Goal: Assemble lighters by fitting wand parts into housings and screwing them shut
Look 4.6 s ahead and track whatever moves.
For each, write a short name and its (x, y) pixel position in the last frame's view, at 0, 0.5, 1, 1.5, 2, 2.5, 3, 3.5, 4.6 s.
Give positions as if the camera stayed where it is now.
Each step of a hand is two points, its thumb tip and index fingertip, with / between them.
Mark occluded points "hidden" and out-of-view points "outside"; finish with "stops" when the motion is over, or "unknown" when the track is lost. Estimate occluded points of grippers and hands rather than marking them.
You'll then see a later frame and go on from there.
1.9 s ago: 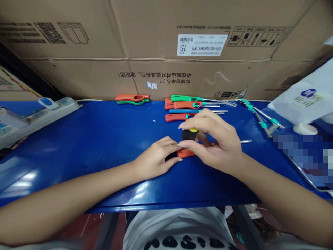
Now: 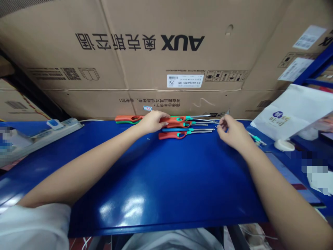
orange lighter housing half: (130, 117) (130, 117) (130, 117) (135, 117) (178, 166) (179, 160) (176, 149) (180, 173) (178, 170)
orange lighter housing half: (130, 119) (130, 119) (130, 119) (135, 119) (178, 168) (178, 162) (175, 158) stops
left hand: (167, 124)/(170, 118) (170, 119)/(175, 116) (157, 116)/(158, 114) (141, 122)/(139, 123) (178, 173)/(176, 173) (167, 166)/(170, 153) (166, 164)/(167, 149) (167, 163)/(169, 153) (162, 170)/(173, 162)
right hand: (219, 127)/(219, 125) (200, 144)/(197, 143) (200, 146)/(197, 143) (199, 146)/(197, 144) (180, 175)/(179, 170) (188, 169)/(194, 164) (192, 145)/(189, 147) (192, 167)/(200, 168) (188, 166)/(190, 165)

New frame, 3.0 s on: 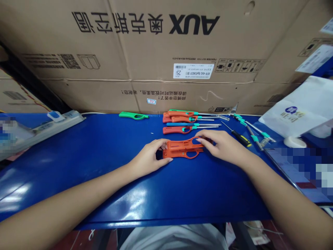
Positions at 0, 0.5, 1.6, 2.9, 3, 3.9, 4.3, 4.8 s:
orange lighter housing half: (183, 144) (187, 168) (184, 166) (183, 164) (183, 165) (173, 161) stops
orange lighter housing half: (182, 153) (181, 151) (180, 152) (181, 151) (181, 151) (171, 146) stops
metal lighter wand with teal collar and wires: (254, 137) (254, 137) (254, 137) (261, 143) (261, 142) (200, 141) (198, 144) (197, 146)
left hand: (171, 159)/(172, 144) (172, 158)/(174, 148) (168, 165)/(179, 157) (171, 170)/(180, 161) (171, 170)/(180, 162) (169, 155)/(171, 152) (170, 144)/(171, 147) (176, 157)/(176, 153)
right hand: (199, 141)/(196, 142) (198, 163)/(207, 163) (194, 161)/(196, 160) (247, 129)/(250, 129) (250, 126)/(251, 127) (196, 143)/(194, 143) (196, 148)/(195, 148) (196, 149)/(193, 148)

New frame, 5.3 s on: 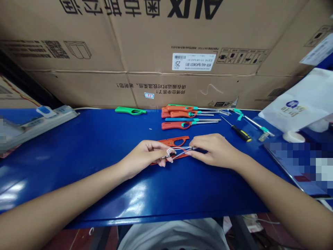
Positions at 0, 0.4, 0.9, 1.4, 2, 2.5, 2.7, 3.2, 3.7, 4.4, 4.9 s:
left hand: (175, 152)/(175, 156) (175, 153)/(175, 151) (168, 153)/(174, 150) (168, 152)/(174, 149) (168, 153)/(173, 154) (169, 152)/(174, 151) (169, 153)/(174, 152) (168, 154)/(174, 153) stops
right hand: (187, 153)/(193, 153) (188, 152)/(200, 155) (188, 153)/(192, 154) (187, 151)/(191, 152) (188, 153)/(192, 152) (189, 154)/(192, 154) (189, 154)/(193, 155) (190, 154)/(193, 155) (191, 155)/(194, 155) (196, 153)/(194, 154) (194, 152)/(190, 154)

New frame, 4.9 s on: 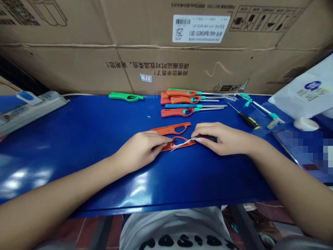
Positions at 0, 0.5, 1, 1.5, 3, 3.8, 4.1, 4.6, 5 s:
orange lighter housing half: (170, 146) (170, 146) (170, 146) (175, 154) (171, 155) stops
metal lighter wand with teal collar and wires: (197, 139) (197, 141) (198, 142) (202, 152) (195, 152) (200, 149) stops
left hand: (166, 145)/(174, 142) (166, 145)/(174, 142) (167, 145)/(175, 143) (171, 152)/(180, 151) (176, 159)/(182, 158) (175, 159)/(179, 160) stops
right hand: (197, 141)/(192, 143) (197, 143)/(194, 145) (197, 145)/(192, 146) (198, 153)/(203, 154) (191, 157)/(185, 159) (187, 160)/(181, 160) (187, 158)/(183, 159) (189, 160)/(186, 160) (189, 161)/(188, 161)

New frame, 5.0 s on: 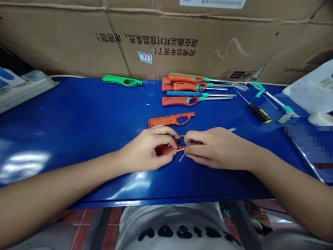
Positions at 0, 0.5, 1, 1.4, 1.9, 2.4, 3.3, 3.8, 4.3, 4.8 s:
metal lighter wand with teal collar and wires: (202, 141) (200, 142) (200, 142) (199, 141) (199, 145) (201, 153) stops
left hand: (174, 151)/(179, 152) (174, 152)/(179, 152) (176, 149)/(179, 151) (178, 149)/(178, 151) (179, 151)/(182, 146) (181, 154)/(184, 146) (180, 155)/(183, 148) (180, 154)/(184, 148) stops
right hand: (191, 155)/(190, 154) (202, 152)/(194, 154) (192, 149)/(200, 152) (189, 146)/(189, 147) (189, 148)/(192, 150) (192, 154)/(197, 157) (190, 154)/(197, 157) stops

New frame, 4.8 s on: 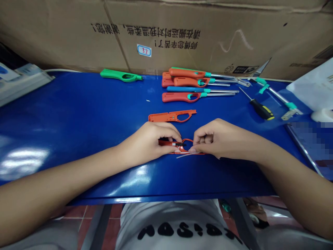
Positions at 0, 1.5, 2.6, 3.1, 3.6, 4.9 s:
metal lighter wand with teal collar and wires: (201, 151) (201, 153) (202, 153) (203, 153) (203, 152) (217, 149)
left hand: (180, 150)/(182, 146) (181, 153)/(183, 146) (176, 148)/(180, 146) (175, 145)/(178, 146) (176, 142)/(179, 143) (172, 159)/(182, 147)
right hand: (190, 152)/(199, 155) (188, 152)/(204, 153) (192, 153)/(200, 154) (187, 147)/(203, 151) (188, 147)/(204, 150) (257, 82)/(255, 88)

